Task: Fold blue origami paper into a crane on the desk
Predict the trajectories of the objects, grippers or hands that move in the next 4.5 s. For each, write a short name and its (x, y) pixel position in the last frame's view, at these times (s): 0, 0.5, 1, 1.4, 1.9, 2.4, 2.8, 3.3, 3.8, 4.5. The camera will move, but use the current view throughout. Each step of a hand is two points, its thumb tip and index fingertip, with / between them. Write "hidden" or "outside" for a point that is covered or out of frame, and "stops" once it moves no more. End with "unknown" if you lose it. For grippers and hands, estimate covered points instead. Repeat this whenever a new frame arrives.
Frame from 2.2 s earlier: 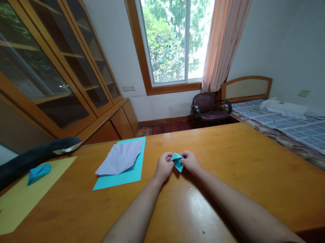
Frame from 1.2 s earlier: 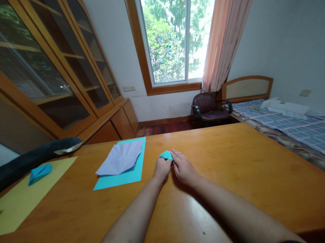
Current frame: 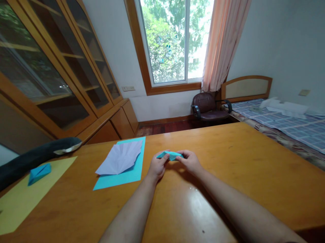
left hand: (169, 155)/(169, 151) (170, 155)/(169, 153) (173, 156)/(171, 153) (172, 156)/(171, 154) (172, 156)/(171, 155) (172, 155)/(171, 155) (171, 154)/(168, 153) (167, 151)/(164, 153) (169, 151)/(166, 149) (163, 149)/(163, 150)

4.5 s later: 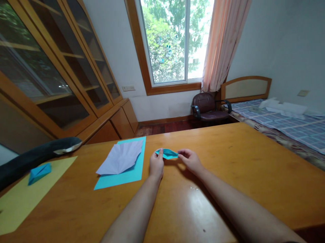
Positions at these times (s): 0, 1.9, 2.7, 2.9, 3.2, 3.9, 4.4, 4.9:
folded turquoise origami paper: (168, 154) (198, 133) (207, 131) (206, 131) (209, 131) stops
right hand: (177, 155)/(177, 154) (203, 138)/(201, 137) (212, 136)/(210, 135) (211, 137)/(210, 134) (211, 137)/(210, 137) (213, 136)/(213, 134) (212, 139)/(211, 138) (198, 149)/(196, 147)

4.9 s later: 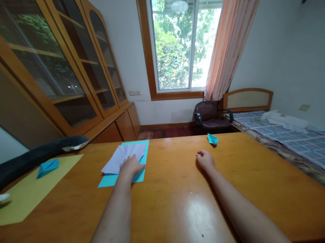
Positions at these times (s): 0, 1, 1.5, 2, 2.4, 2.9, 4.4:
creased lavender paper sheet: (124, 157) (170, 147) (177, 155) stops
left hand: (143, 164)/(136, 157) (167, 164)/(174, 159) (169, 164)/(173, 162) (165, 171)/(168, 165) (164, 165)/(165, 166) (162, 161)/(159, 152) (177, 178)/(172, 161)
right hand: (199, 155)/(197, 154) (199, 152)/(199, 145) (191, 162)/(189, 157) (191, 165)/(189, 165) (193, 162)/(187, 161) (192, 157)/(193, 148) (184, 161)/(187, 152)

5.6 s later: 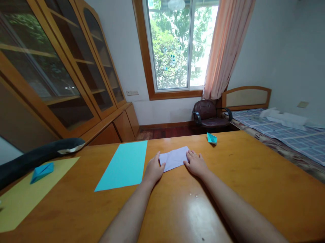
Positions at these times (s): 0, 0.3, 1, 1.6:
creased lavender paper sheet: (174, 159) (174, 160) (164, 149) (170, 155)
left hand: (163, 163)/(160, 152) (162, 163)/(159, 151) (159, 157)/(160, 156) (176, 173)/(178, 173)
right hand: (185, 161)/(186, 152) (185, 162)/(184, 154) (187, 156)/(187, 151) (185, 155)/(182, 159)

